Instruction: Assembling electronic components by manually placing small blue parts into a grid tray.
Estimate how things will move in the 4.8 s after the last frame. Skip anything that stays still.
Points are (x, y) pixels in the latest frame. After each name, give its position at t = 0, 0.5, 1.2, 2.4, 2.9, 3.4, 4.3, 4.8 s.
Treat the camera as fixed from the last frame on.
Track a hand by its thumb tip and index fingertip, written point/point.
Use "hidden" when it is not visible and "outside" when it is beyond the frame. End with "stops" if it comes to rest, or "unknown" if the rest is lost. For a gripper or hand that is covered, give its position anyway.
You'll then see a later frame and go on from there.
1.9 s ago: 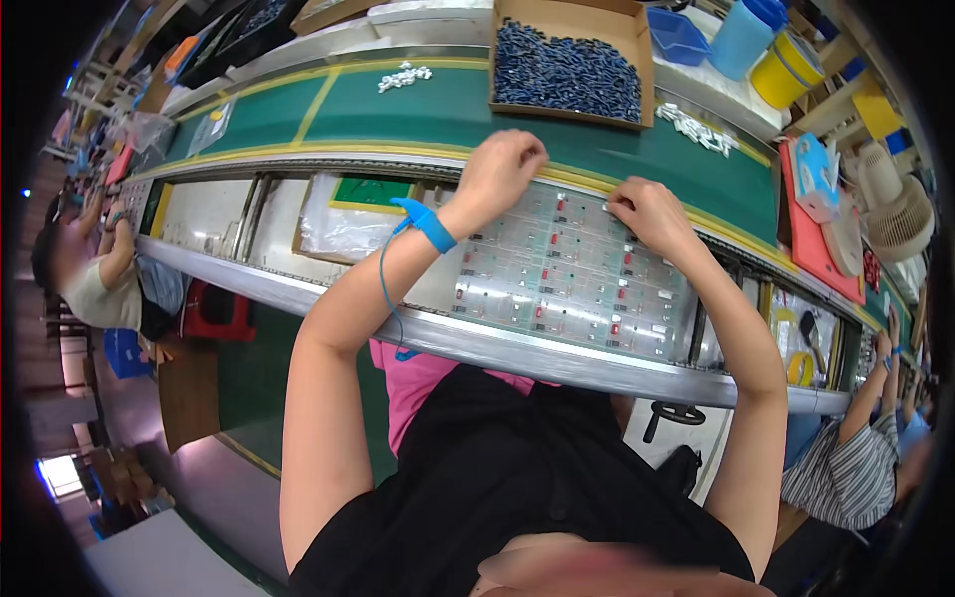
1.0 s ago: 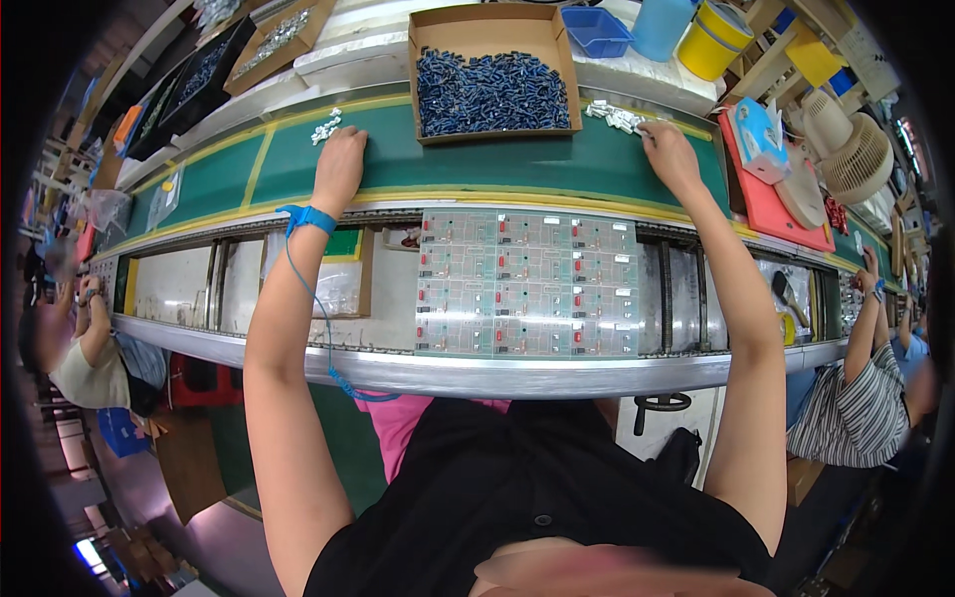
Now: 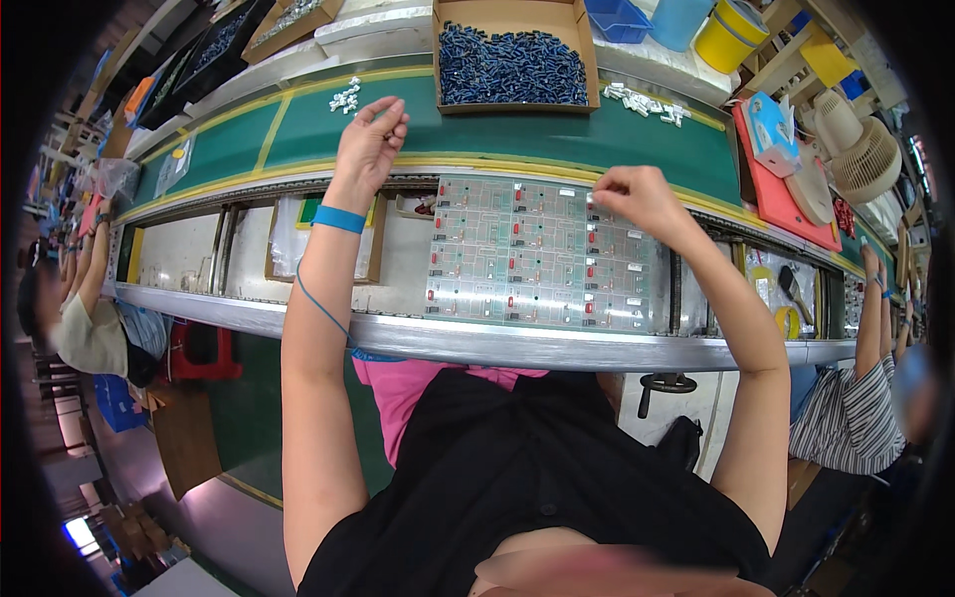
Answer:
white plastic connector: (591, 196) (565, 221) stops
white plastic connector: hidden hidden hidden hidden (660, 148) (659, 158) (642, 167) (570, 245)
left hand: (399, 104)/(400, 100) (450, 148)/(456, 137) (502, 191)/(505, 188) (512, 195)/(519, 189) (498, 194)/(507, 189) (486, 205)/(489, 205) (511, 253)/(507, 248) (500, 237)/(513, 231)
right hand: (600, 194)/(602, 189) (571, 221)/(576, 217) (578, 213)/(581, 205) (668, 125)/(680, 129) (662, 149)/(660, 142) (654, 158)/(655, 150) (641, 171)/(637, 163) (572, 254)/(568, 241)

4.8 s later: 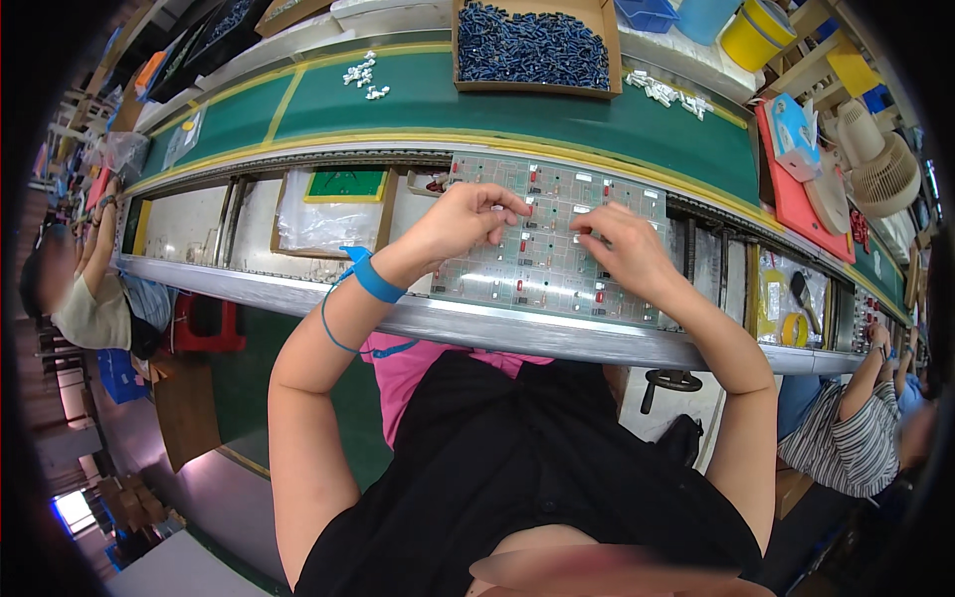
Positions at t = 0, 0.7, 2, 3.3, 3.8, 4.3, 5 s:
white plastic connector: hidden hidden hidden (589, 269) (574, 281) stops
white plastic connector: hidden hidden hidden hidden hidden (595, 235) (576, 211)
left hand: (512, 219)/(525, 213) (510, 210)/(517, 207) (516, 273)/(514, 269) (483, 209)/(491, 207) (464, 215)/(469, 218) (446, 160)/(446, 157) (455, 158)/(456, 155)
right hand: (585, 240)/(581, 227) (584, 247)/(581, 242) (688, 120)/(687, 108) (596, 277)/(596, 266) (583, 285)/(591, 279) (596, 251)/(581, 230) (580, 212)/(579, 223)

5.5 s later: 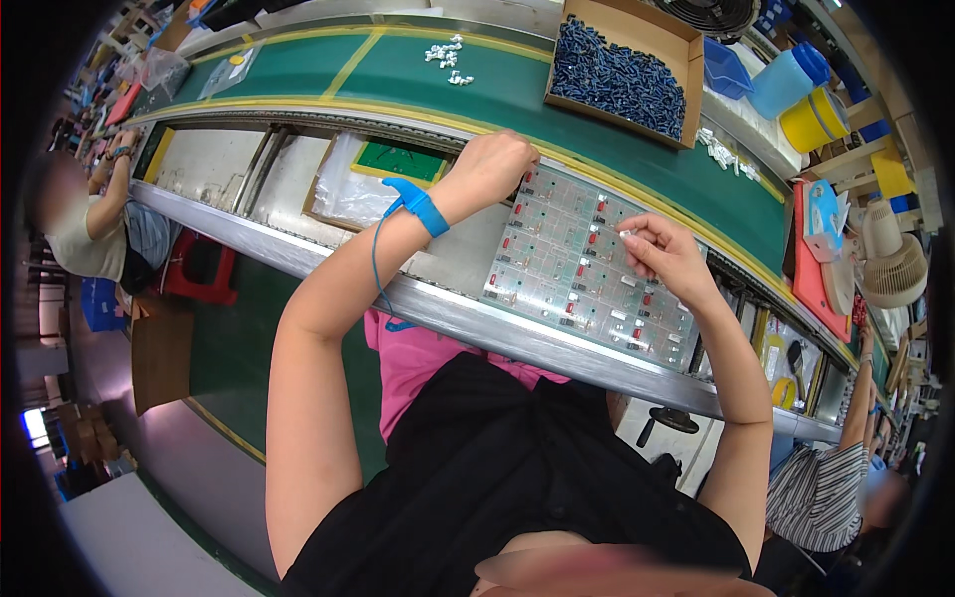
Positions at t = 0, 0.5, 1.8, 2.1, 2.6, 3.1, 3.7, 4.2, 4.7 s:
white plastic connector: (625, 233) (608, 214) (579, 187) stops
white plastic connector: hidden hidden hidden hidden (719, 162) (688, 177) (636, 205) (570, 217) (569, 217)
left hand: (525, 165)/(525, 164) (533, 149)/(532, 148) (465, 74)/(471, 74) (486, 94)/(496, 92) (511, 195)/(514, 196) (512, 197)/(512, 192) (511, 185)/(514, 183) (488, 179)/(495, 185) (488, 192)/(493, 185)
right hand: (626, 239)/(623, 236) (615, 218)/(609, 206) (696, 167)/(695, 164) (717, 162)/(718, 153) (724, 162)/(720, 151) (696, 177)/(690, 166) (642, 211)/(637, 205) (578, 220)/(586, 217) (586, 215)/(591, 210)

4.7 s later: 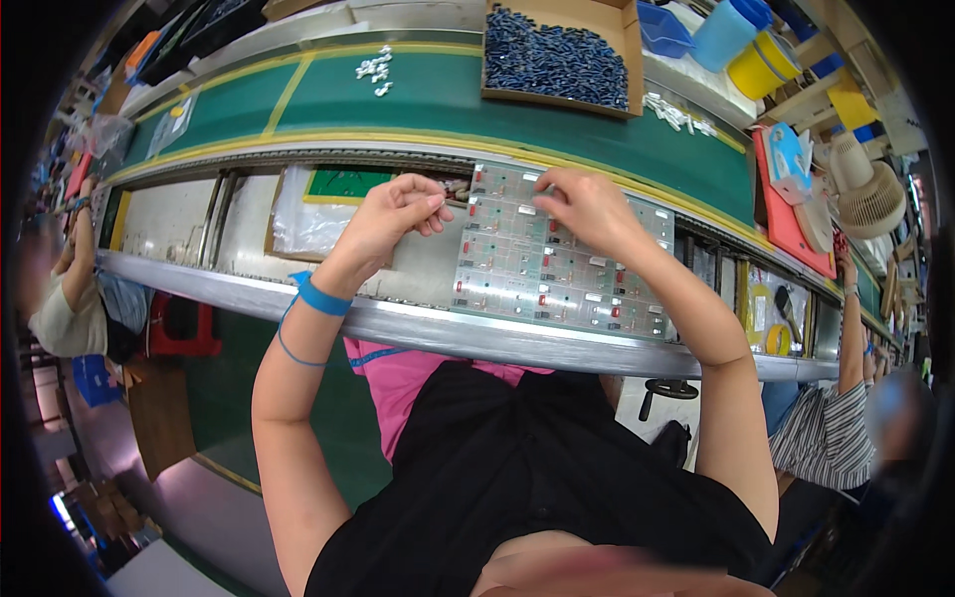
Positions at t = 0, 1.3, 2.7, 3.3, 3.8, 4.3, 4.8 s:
white plastic connector: hidden (650, 128) (520, 244) stops
white plastic connector: hidden hidden hidden hidden hidden (660, 127) (593, 209)
left hand: (440, 198)/(445, 190) (465, 234)/(463, 227) (383, 86)/(379, 83) (425, 178)/(432, 172) (419, 227)/(427, 224) (447, 269)/(446, 263) (452, 277)/(457, 268)
right hand: (544, 203)/(549, 197) (651, 133)/(646, 123) (543, 238)/(540, 226) (663, 111)/(663, 107) (667, 126)/(670, 123) (658, 130)/(663, 141) (598, 216)/(594, 207)

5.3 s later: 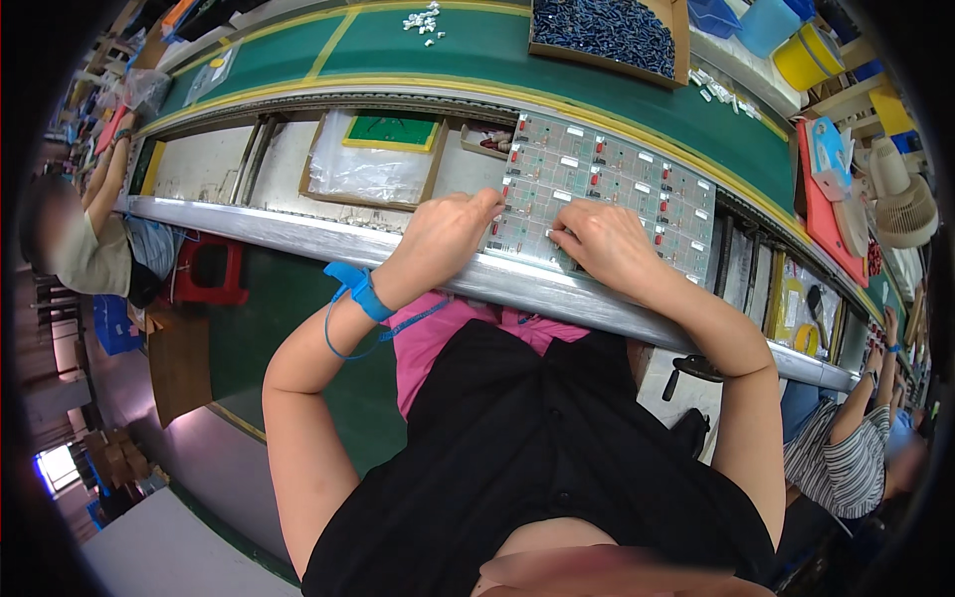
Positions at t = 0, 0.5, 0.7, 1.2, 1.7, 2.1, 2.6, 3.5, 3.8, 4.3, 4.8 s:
handful of dark blue capacitors: hidden hidden hidden hidden (601, 21) (652, 126) (631, 175) (638, 227) (644, 235) (636, 249) (634, 250)
small dark blue capacitor: hidden hidden hidden hidden hidden hidden hidden hidden (662, 228) (690, 227) (675, 228)
left hand: (494, 211)/(491, 206) (573, 55)/(573, 41) (621, 40)/(597, 17) (625, 40)/(599, 22) outside/(610, 19) (652, 99)/(660, 122) (632, 147)/(641, 174) (636, 200)/(645, 225) (643, 207)/(653, 232) (638, 218)/(651, 241) (632, 226)/(648, 245)
right hand: (560, 236)/(570, 231) (562, 238)/(574, 226) (631, 217)/(634, 203) (730, 192)/(728, 184) (722, 197)/(721, 187) (689, 177)/(685, 159) (695, 195)/(692, 187) (686, 204)/(686, 192) (670, 237)/(675, 220) (694, 235)/(694, 224) (683, 234)/(682, 227)

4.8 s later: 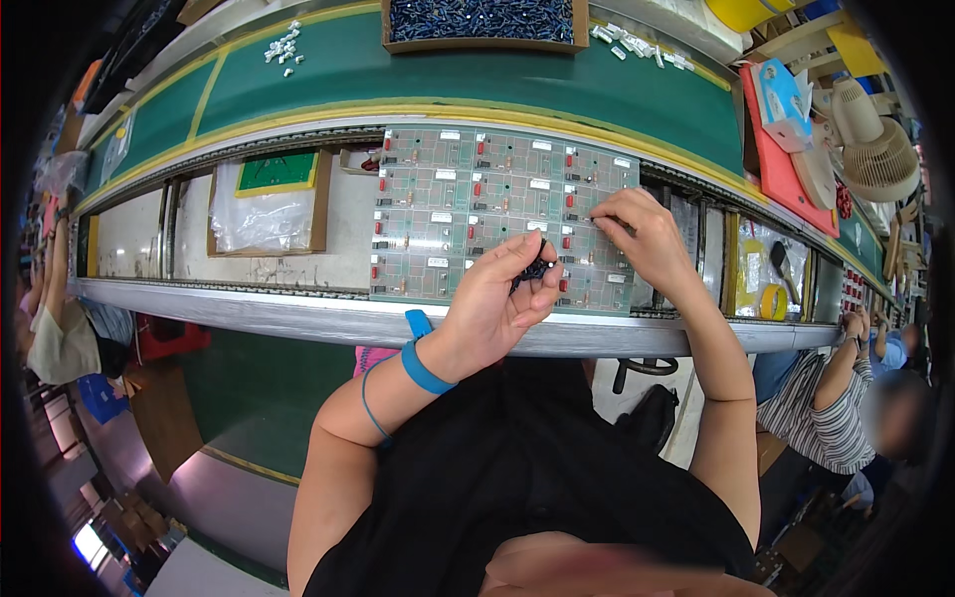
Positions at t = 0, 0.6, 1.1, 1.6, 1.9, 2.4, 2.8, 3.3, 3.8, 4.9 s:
handful of dark blue capacitors: (534, 266) (545, 269) (539, 284) (526, 295) (526, 296) (534, 299) (552, 306) (531, 314) (511, 322) (489, 323)
small dark blue capacitor: hidden (563, 266) (608, 267) (598, 260) (589, 262) (584, 260) hidden hidden hidden hidden
small dark blue capacitor: hidden hidden hidden hidden hidden hidden (565, 277) (593, 297) (586, 301) hidden
left hand: (529, 237)/(550, 257) (539, 234)/(560, 259) (538, 253)/(556, 272) (533, 261)/(551, 282) (528, 260)/(549, 281) (530, 260)/(554, 289) (547, 261)/(567, 300) (539, 290)/(556, 296) (526, 289)/(542, 293) (516, 320)/(532, 292)
right hand: (605, 224)/(603, 215) (588, 275)/(583, 254) (619, 275)/(613, 260) (613, 266)/(607, 255) (606, 266)/(598, 256) (599, 262)/(595, 254) (574, 285)/(568, 278) (602, 304)/(602, 294) (596, 306)/(598, 297) (542, 333)/(535, 321)

